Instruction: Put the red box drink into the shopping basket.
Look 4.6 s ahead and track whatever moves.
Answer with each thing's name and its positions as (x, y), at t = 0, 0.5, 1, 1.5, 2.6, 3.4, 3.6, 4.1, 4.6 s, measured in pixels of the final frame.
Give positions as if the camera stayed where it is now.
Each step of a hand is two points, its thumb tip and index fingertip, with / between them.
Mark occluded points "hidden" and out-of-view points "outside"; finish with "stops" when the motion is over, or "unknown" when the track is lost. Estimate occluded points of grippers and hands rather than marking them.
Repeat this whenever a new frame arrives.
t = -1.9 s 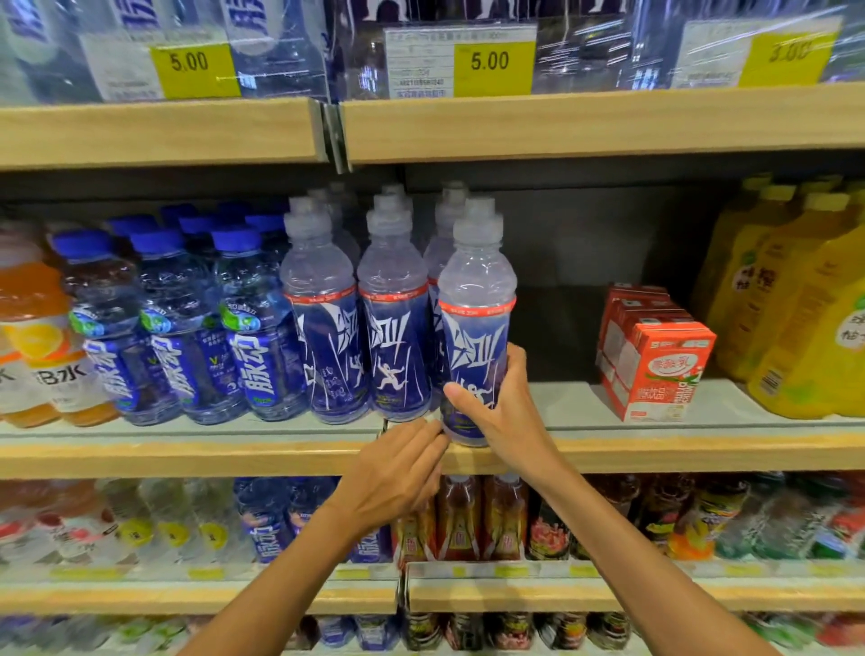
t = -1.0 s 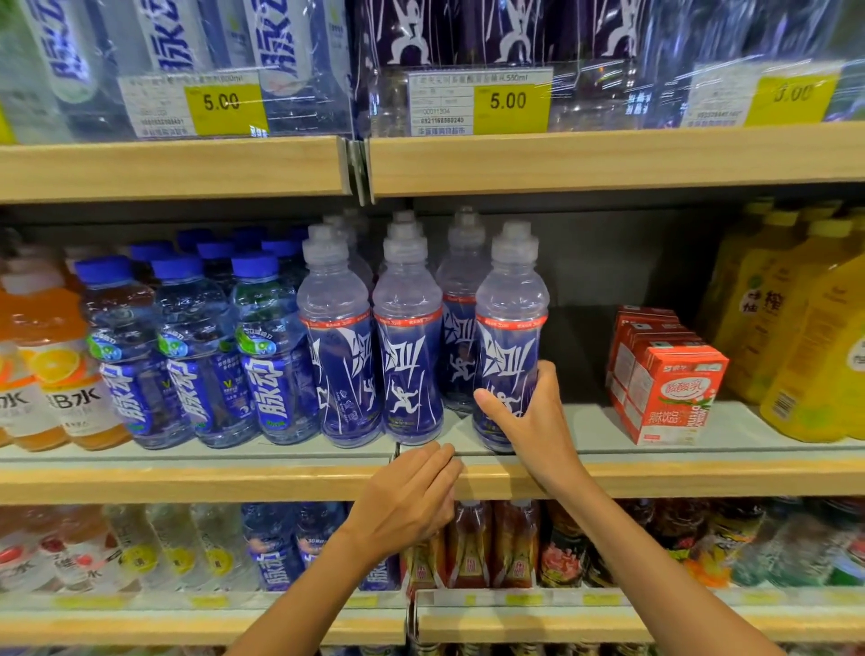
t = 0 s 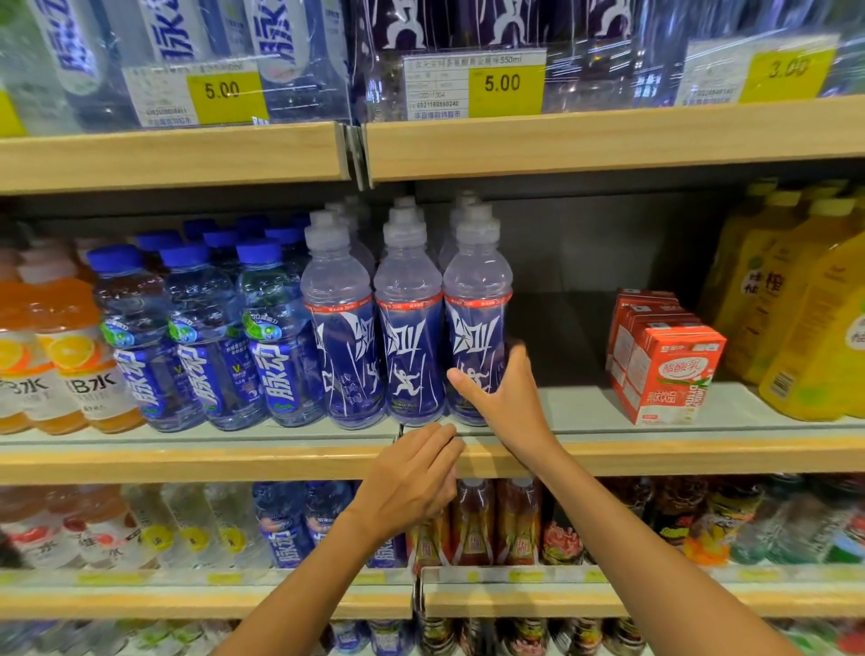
red drink carton: (674, 375) (674, 375) (670, 375) (673, 387) (546, 375) (561, 378) (555, 382) (577, 393) (597, 390)
left hand: (457, 463)/(461, 441) (553, 461)/(553, 434) (576, 459)/(567, 428) (580, 447)/(570, 421) (602, 358)/(528, 326) (577, 335)/(546, 322) (567, 329)/(532, 322) (585, 343)/(549, 320) (621, 354)/(580, 321)
right hand: (450, 372)/(490, 343) (679, 367)/(733, 350) (625, 380)/(678, 352) (649, 376)/(672, 361) (522, 415)/(558, 375) (543, 425)/(565, 375) (552, 422)/(564, 374) (560, 410)/(572, 384) (570, 404)/(589, 363)

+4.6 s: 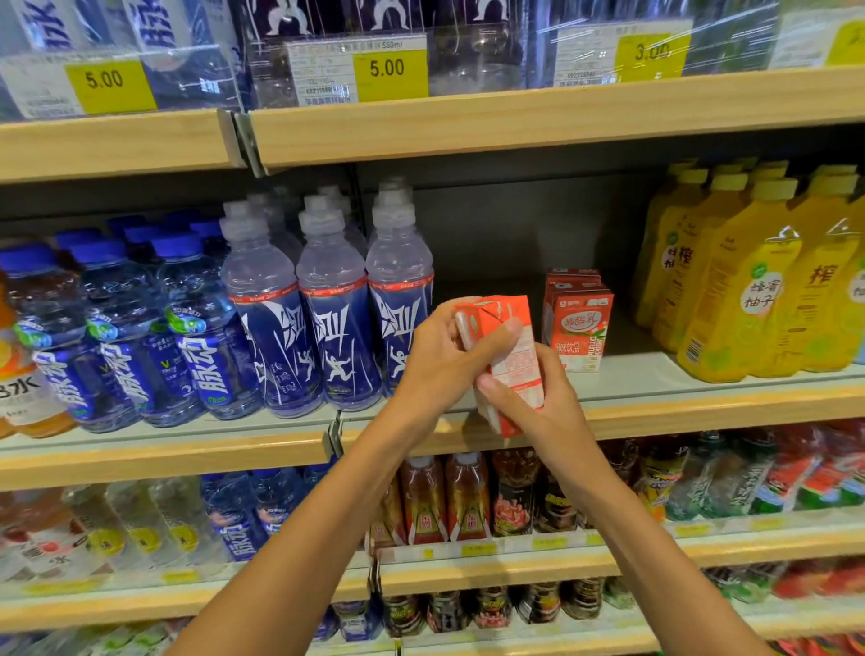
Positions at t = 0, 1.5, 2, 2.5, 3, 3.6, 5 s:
red drink carton: (503, 363) (499, 343) (472, 319) (481, 315) stops
red drink carton: (578, 329) (578, 329) (578, 329) (578, 329) (578, 330) (568, 334) (462, 366)
left hand: (522, 327)/(493, 299) (478, 421)/(478, 398) (477, 435)/(478, 405) (480, 431)/(478, 404) (506, 424)/(495, 396) (509, 424)/(496, 402) (475, 296)/(477, 316)
right hand: (475, 376)/(500, 338) (494, 361)/(510, 340) (469, 339)/(485, 330) (528, 337)/(537, 318) (558, 342)/(594, 326) (558, 341)/(578, 328) (478, 356)/(438, 360)

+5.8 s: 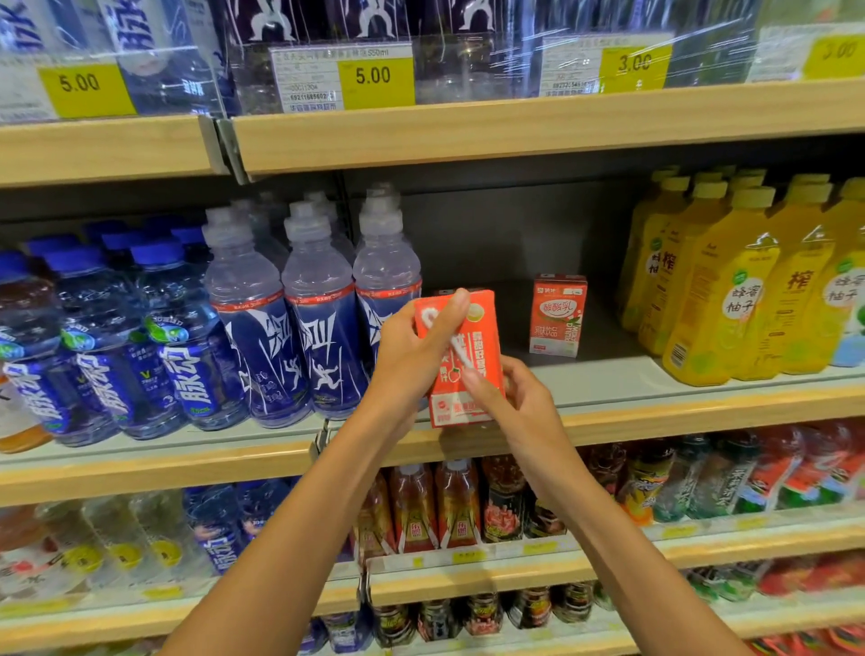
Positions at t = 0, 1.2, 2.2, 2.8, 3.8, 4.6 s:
red drink carton: (459, 357) (499, 369) (502, 368) (462, 346) (469, 333) (469, 333)
red drink carton: (557, 317) (557, 317) (557, 317) (557, 317) (557, 315) (575, 335)
left hand: (465, 292)/(453, 299) (498, 323)/(496, 312) (457, 394)/(449, 372) (453, 449)/(456, 423) (509, 433)/(501, 405) (506, 397)/(502, 390)
right hand: (465, 377)/(467, 348) (505, 357)/(463, 357) (489, 379)/(500, 361) (462, 359)/(487, 338) (546, 332)/(567, 320) (578, 320)/(580, 328)

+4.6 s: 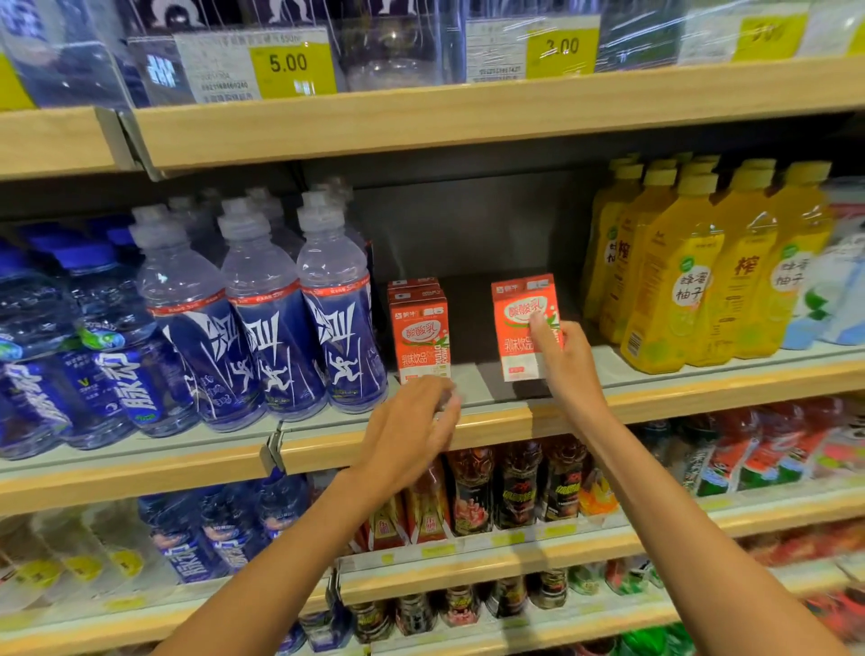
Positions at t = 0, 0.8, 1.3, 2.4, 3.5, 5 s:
red drink carton: (527, 327) (400, 365) (376, 389) (377, 423) (392, 416) (437, 363)
left hand: (459, 392)/(458, 385) (391, 331)/(394, 323) (384, 330)/(396, 338) (387, 349)/(389, 360) (407, 367)/(412, 355) (398, 444)/(400, 418)
right hand: (532, 312)/(536, 319) (392, 378)/(427, 351) (378, 411)/(393, 364) (369, 445)/(382, 407) (375, 437)/(389, 410) (424, 376)/(440, 352)

